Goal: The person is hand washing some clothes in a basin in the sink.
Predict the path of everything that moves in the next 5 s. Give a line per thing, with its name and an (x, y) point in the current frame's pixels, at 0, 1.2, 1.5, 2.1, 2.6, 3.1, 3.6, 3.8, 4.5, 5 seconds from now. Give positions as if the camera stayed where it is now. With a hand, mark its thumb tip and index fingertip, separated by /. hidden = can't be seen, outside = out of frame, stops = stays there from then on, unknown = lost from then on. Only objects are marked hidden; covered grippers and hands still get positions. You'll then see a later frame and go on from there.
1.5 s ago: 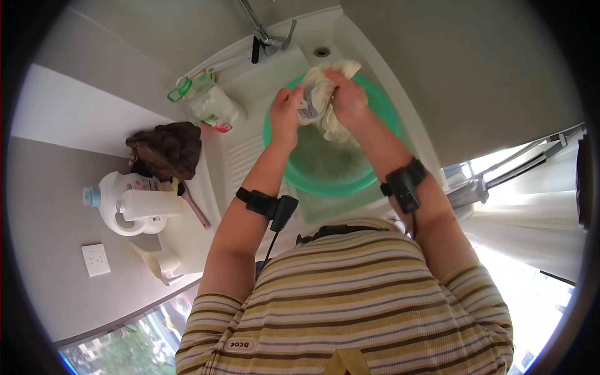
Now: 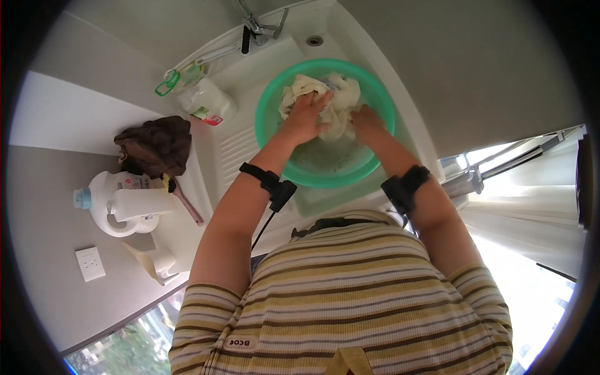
cream garment with light blue trim: (325, 105) (329, 113) (307, 119) (321, 122) (325, 129) (319, 125) (301, 89) (306, 94) (321, 115) (316, 120)
left hand: (325, 121)/(327, 92) (322, 91)/(317, 80) (340, 98)/(332, 97) (313, 130)/(312, 88) (312, 147)/(323, 107) (310, 115)/(301, 100) (267, 41)/(261, 43) (246, 62)/(252, 65) (305, 135)/(315, 106) (302, 96)/(302, 94)
right hand: (356, 131)/(356, 118) (356, 67)/(346, 68) (337, 85)/(327, 91) (337, 120)/(342, 88) (329, 143)/(334, 111) (340, 110)/(338, 104) (339, 95)/(341, 91) (365, 66)/(354, 66) (337, 133)/(330, 100) (323, 126)/(321, 114)

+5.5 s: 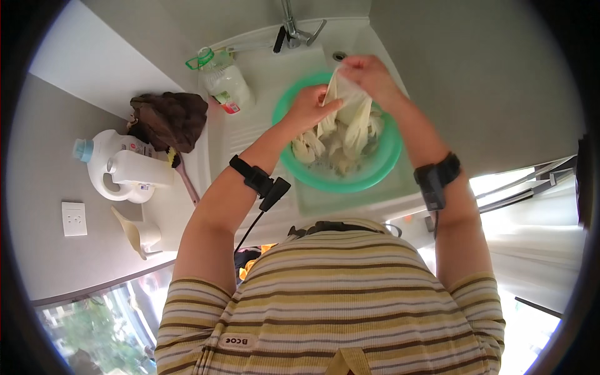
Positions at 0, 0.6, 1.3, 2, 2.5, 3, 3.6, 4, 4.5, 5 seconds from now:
cream garment with light blue trim: (342, 127) (335, 121) (336, 127) (337, 123) (334, 113) (333, 134) (334, 132) (346, 121) (343, 97) (331, 133)
left hand: (343, 104)/(338, 100) (296, 84)/(303, 78) (373, 123)/(364, 122) (308, 65)/(301, 73) (288, 61)/(292, 73) (337, 87)/(335, 84) (326, 126)/(333, 110) (313, 124)/(315, 120) (298, 57)/(306, 56) (349, 105)/(340, 107)
right hand: (343, 71)/(346, 75) (373, 110)/(376, 108) (366, 91)/(354, 93) (361, 98)/(358, 99) (382, 90)/(379, 93) (347, 85)/(337, 84) (348, 115)/(343, 103) (378, 72)/(374, 73) (392, 68)/(384, 65) (344, 100)/(333, 100)

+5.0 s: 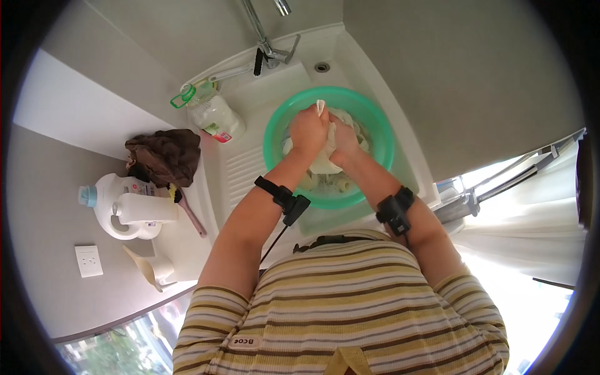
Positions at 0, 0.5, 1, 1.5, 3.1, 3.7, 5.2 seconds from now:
left hand: (340, 118)/(331, 121) (364, 132)/(358, 131) (330, 146)/(322, 108) (334, 160)/(321, 121) (320, 126)/(315, 118) (369, 136)/(360, 140) (367, 128)/(354, 137)
right hand: (335, 113)/(324, 114) (349, 119)/(339, 120) (340, 129)/(350, 104) (337, 141)/(347, 119) (352, 115)/(346, 109) (350, 117)/(338, 117) (344, 119)/(337, 117)

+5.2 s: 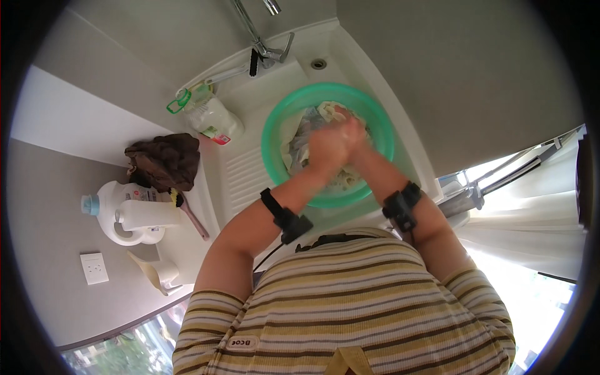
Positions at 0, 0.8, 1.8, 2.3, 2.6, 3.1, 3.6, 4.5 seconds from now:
cream garment with light blue trim: (321, 142) (328, 146) (325, 147) (323, 147) (318, 145) (315, 142) (308, 95) (313, 139)
left hand: (356, 125)/(344, 135) (317, 134)/(316, 115) (309, 126)/(307, 112) (335, 118)/(327, 128) (339, 124)/(332, 131) (314, 97)/(309, 96) (175, 6)/outside (358, 130)/(350, 126)
right hand: (334, 117)/(327, 115) (340, 122)/(345, 111) (335, 128)/(341, 118) (328, 116)/(318, 120) (327, 121)/(322, 126) (307, 113)/(308, 101) (317, 99)/(316, 79) (337, 88)/(312, 96)

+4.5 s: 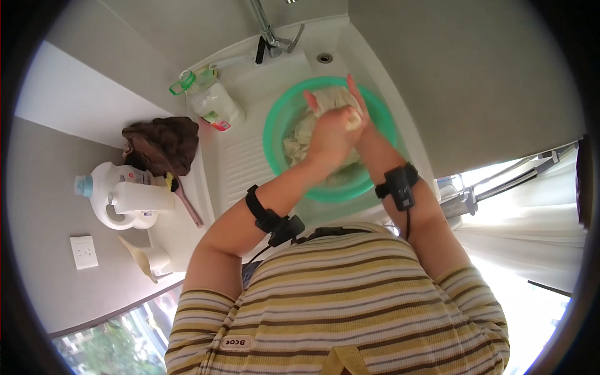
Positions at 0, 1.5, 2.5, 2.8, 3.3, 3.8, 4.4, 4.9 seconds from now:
cream garment with light blue trim: (321, 129) (330, 136) (324, 142) (324, 144) (328, 141) (310, 105) (293, 92) (275, 106)
left hand: (367, 125)/(358, 121) (344, 111)/(336, 112) (305, 146)/(321, 113) (303, 153)/(323, 118) (301, 137)/(309, 115) (280, 46)/(283, 48) (212, 32)/(223, 31) (222, 54)/(230, 56)
right hand: (348, 81)/(323, 87) (339, 100)/(329, 103) (326, 148)/(330, 114) (330, 153)/(332, 117) (344, 131)/(335, 117) (348, 107)/(346, 96) (347, 101)/(343, 90) (329, 122)/(333, 112)

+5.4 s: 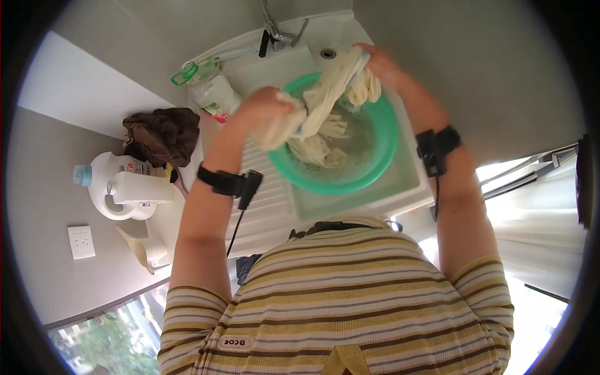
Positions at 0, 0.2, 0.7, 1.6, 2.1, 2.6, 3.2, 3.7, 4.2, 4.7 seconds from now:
cream garment with light blue trim: (317, 105) (330, 114) (317, 119) (317, 138) (319, 132) (315, 140) (324, 136) (324, 134) (326, 137) (325, 138)
left hand: (291, 112)/(284, 99) (335, 123)/(319, 86) (295, 89)/(294, 82) (334, 106)/(329, 110) (336, 120)/(323, 103) (339, 109)/(333, 111) (328, 102)/(329, 101) (322, 109)/(319, 89) (324, 104)/(322, 102) (323, 110)/(325, 102)
right hand: (350, 53)/(344, 49) (343, 74)/(337, 67) (345, 98)/(350, 91) (336, 95)/(327, 98) (335, 92)/(325, 96) (337, 97)/(330, 101) (352, 84)/(340, 80) (342, 105)/(335, 102) (336, 109)/(333, 108) (345, 121)/(344, 114)

